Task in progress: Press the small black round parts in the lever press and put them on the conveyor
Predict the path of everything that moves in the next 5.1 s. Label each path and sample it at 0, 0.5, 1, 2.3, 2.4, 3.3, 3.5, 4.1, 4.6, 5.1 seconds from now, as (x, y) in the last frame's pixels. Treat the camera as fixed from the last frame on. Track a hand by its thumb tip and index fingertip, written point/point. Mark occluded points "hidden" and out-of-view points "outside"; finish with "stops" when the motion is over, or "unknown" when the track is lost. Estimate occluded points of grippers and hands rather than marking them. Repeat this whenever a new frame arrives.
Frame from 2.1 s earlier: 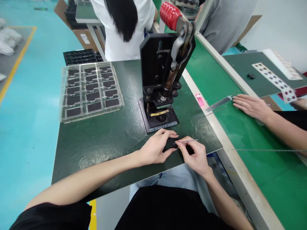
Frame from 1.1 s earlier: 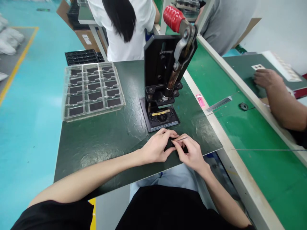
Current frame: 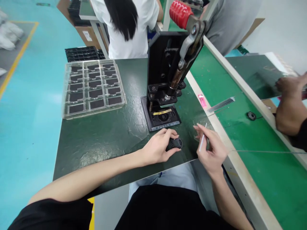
small black round part: (176, 144) (175, 143) (174, 143) (175, 143) (175, 143) (178, 146) (179, 136) (164, 117) stops
metal tweezers: (203, 137) (191, 135) (187, 137) (185, 135) (187, 137) hidden hidden hidden hidden hidden
press lever with red handle: (181, 14) (181, 14) (181, 14) (181, 14) (181, 14) (181, 14) (181, 14) (181, 14) (181, 14) outside
left hand: (180, 151)/(178, 137) (180, 150)/(178, 137) (180, 150)/(178, 138) (178, 149)/(177, 138) (179, 149)/(177, 138) (177, 148)/(180, 146) (183, 180)/(180, 179) (180, 169)/(179, 165) (178, 168)/(180, 163) (177, 165)/(179, 161)
right hand: (201, 136)/(197, 125) (191, 139)/(187, 134) (189, 140)/(183, 136) (183, 139)/(181, 142) (184, 139)/(182, 141) (178, 151)/(175, 136) (177, 141)/(175, 129) (175, 119)/(176, 109) outside outside

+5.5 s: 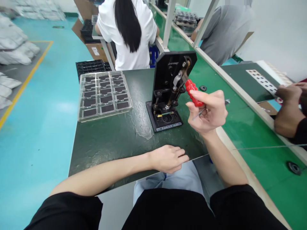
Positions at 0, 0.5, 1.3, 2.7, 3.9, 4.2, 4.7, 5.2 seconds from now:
small black round part: (167, 118) (167, 118) (168, 117) hidden (266, 110) stops
small black round part: (294, 167) (294, 167) (294, 167) (294, 167) (247, 149) (197, 128) (187, 131) (182, 131)
metal tweezers: hidden hidden hidden hidden hidden (190, 140) (193, 113) (190, 111)
press lever with red handle: (194, 93) (189, 74) (178, 38) stops
left hand: (182, 164)/(183, 161) (181, 164)/(183, 161) (177, 161)/(180, 160) (176, 159)/(179, 161) (178, 160)/(184, 157) (177, 151)/(184, 142) (179, 155)/(185, 142) (180, 157)/(186, 143)

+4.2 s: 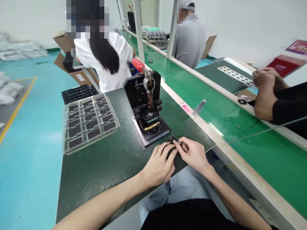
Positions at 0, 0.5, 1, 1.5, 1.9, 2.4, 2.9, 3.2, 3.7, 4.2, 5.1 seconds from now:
small black round part: (173, 141) (170, 145) (170, 146) (170, 148) (170, 147) (171, 146) (170, 146) (170, 146) (171, 146) (171, 145) (170, 147)
metal tweezers: (182, 146) (176, 120) (173, 120) (183, 136) (181, 136) (180, 137) (189, 130) (195, 126) (178, 137) (178, 137) hidden
left hand: (172, 161)/(177, 150) (176, 164)/(178, 150) (177, 166)/(180, 150) (175, 165)/(179, 150) stops
right hand: (175, 142)/(178, 147) (170, 121)/(164, 125) (169, 118)/(164, 124) (179, 138)/(178, 143) (176, 138)/(176, 142) (176, 139)/(176, 143) (174, 139)/(175, 145) (188, 129)/(183, 130) (178, 139)/(170, 136) (178, 140)/(170, 138) (172, 141)/(172, 144)

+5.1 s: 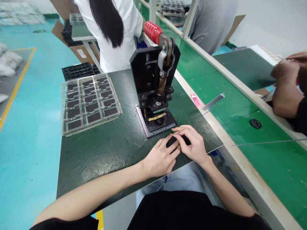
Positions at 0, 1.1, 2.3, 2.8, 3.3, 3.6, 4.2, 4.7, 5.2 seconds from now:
small black round part: (173, 141) (177, 140) (162, 120) stops
left hand: (175, 158)/(179, 148) (178, 162)/(184, 154) (172, 188)/(171, 190) (172, 190)/(170, 191) (172, 192)/(170, 192) (173, 192)/(170, 192) (173, 191)/(170, 192) (174, 190)/(172, 192) (173, 187)/(172, 188)
right hand: (177, 135)/(176, 138) (185, 146)/(181, 132) (162, 126)/(163, 115) (159, 126)/(156, 117) (160, 126)/(156, 116) (160, 127)/(156, 116) (160, 127)/(156, 116) (219, 70)/(202, 74) unknown

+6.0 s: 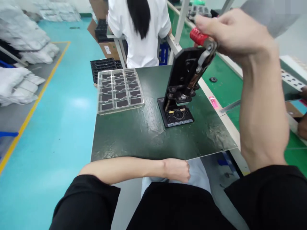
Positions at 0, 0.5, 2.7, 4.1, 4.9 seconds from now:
small black round part: (283, 146) (283, 146) (283, 146) hidden (179, 137)
small black round part: (178, 114) (178, 114) (290, 104) (260, 118) (260, 118)
left hand: (180, 173)/(179, 175) (182, 165)/(179, 168) (174, 170)/(176, 167) (201, 167)/(204, 164) (178, 137)/(182, 129)

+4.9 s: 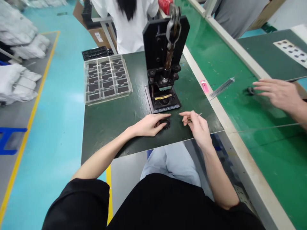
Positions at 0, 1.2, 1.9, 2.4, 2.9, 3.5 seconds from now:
small black round part: (165, 124) (172, 128) (170, 127) (170, 126) stops
metal tweezers: (194, 118) (172, 93) (187, 86) (176, 113) (173, 114) (169, 117)
left hand: (165, 124)/(170, 117) (169, 134)/(167, 128) (171, 132)/(166, 119) (168, 130)/(164, 119) (168, 129)/(165, 119) (168, 128)/(164, 116)
right hand: (192, 112)/(180, 116) (167, 95)/(169, 100) (178, 89)/(179, 96) (170, 115)/(173, 121) (170, 117)/(171, 122) (168, 118)/(168, 123)

